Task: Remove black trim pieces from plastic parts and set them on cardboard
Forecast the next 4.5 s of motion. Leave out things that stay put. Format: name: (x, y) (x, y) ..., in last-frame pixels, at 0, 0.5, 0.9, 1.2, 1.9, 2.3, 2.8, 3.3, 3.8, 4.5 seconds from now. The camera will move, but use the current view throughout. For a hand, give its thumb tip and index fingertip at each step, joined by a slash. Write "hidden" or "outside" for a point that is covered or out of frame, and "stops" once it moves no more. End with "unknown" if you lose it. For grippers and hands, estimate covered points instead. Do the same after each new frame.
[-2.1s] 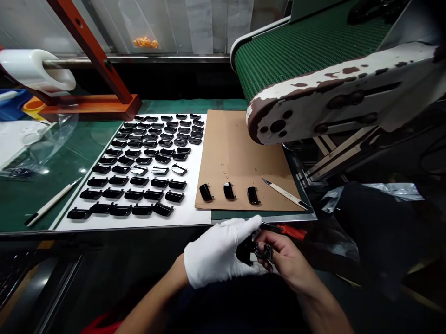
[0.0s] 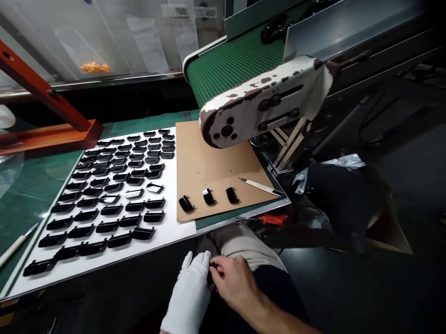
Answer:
glossy black plastic part: (210, 276) (176, 267) (153, 276) (141, 276) (144, 295) (144, 315) (148, 316) (162, 306) (163, 300) (163, 299)
black plastic trim piece: (214, 266) (306, 194) hidden hidden hidden hidden hidden hidden hidden hidden
white-handled trimming knife: (261, 186) (261, 186) (254, 187) (262, 181) (212, 250) (217, 264) (221, 260) (224, 257) stops
left hand: (197, 280)/(213, 258) (198, 265)/(183, 234) (183, 271)/(162, 244) (176, 271)/(152, 245) (194, 290)/(163, 247) (202, 311)/(167, 256) (202, 312)/(169, 259) (205, 303)/(178, 256) (206, 296)/(177, 253) (207, 296)/(176, 250)
right hand: (206, 272)/(203, 271) (307, 193)/(309, 187) (251, 185)/(251, 182) (259, 183)/(258, 179) (194, 264)/(198, 273) outside/(194, 277) outside/(197, 276) outside/(205, 276) outside/(204, 275) outside/(206, 273)

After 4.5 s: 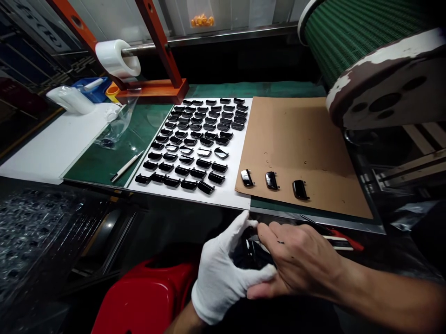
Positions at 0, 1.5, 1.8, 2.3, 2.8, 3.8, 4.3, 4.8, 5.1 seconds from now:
glossy black plastic part: (248, 249) (243, 242) (242, 237) (243, 225) (259, 154) stops
white-handled trimming knife: (301, 243) (287, 243) (282, 260) (271, 253) (271, 259) (338, 271) (350, 267) (329, 243) (346, 239)
glossy black plastic part: (300, 189) (300, 189) (300, 189) (300, 189) (300, 189) (311, 189) (300, 231) (285, 230) (285, 241)
left hand: (273, 267)/(246, 211) (268, 260)/(239, 208) (257, 244)/(243, 206) (248, 229)/(245, 195) (266, 155)/(262, 150) (309, 208)/(322, 170) (300, 247)/(310, 207) (299, 256)/(292, 200) (305, 274)/(285, 201)
right hand: (246, 300)/(267, 246) (292, 235)/(264, 228) (280, 240)/(263, 253) (255, 258)/(260, 256) (261, 260)/(265, 267) (334, 265)/(306, 241) (313, 248)/(303, 249) (327, 247)/(299, 225) (329, 237)/(320, 245)

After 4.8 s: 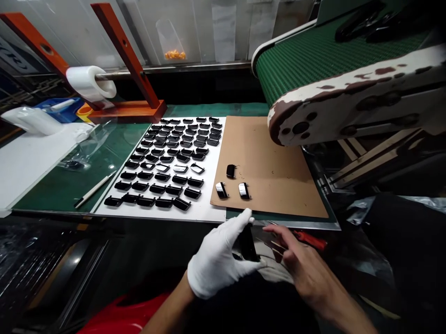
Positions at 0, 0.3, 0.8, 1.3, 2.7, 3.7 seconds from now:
white-handled trimming knife: (286, 249) (294, 243) (302, 256) (303, 258) (305, 248) (302, 251)
glossy black plastic part: (247, 241) (245, 253) (246, 264) (249, 265) (248, 258) (249, 257)
left hand: (262, 265)/(250, 212) (264, 283)/(244, 214) (270, 294)/(246, 219) (274, 294)/(247, 218) (268, 275)/(246, 221) (271, 274)/(249, 223)
right hand: (279, 253)/(263, 235) (279, 243)/(276, 252) (246, 325)/(266, 256) (248, 319)/(266, 255) (251, 300)/(271, 255) (255, 297)/(271, 259)

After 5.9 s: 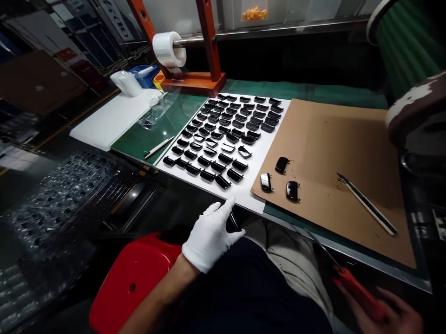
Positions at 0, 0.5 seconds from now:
glossy black plastic part: (232, 221) (200, 230)
red-handled file: (296, 282) (262, 288)
left hand: (238, 231)/(235, 198) (204, 236)/(198, 217)

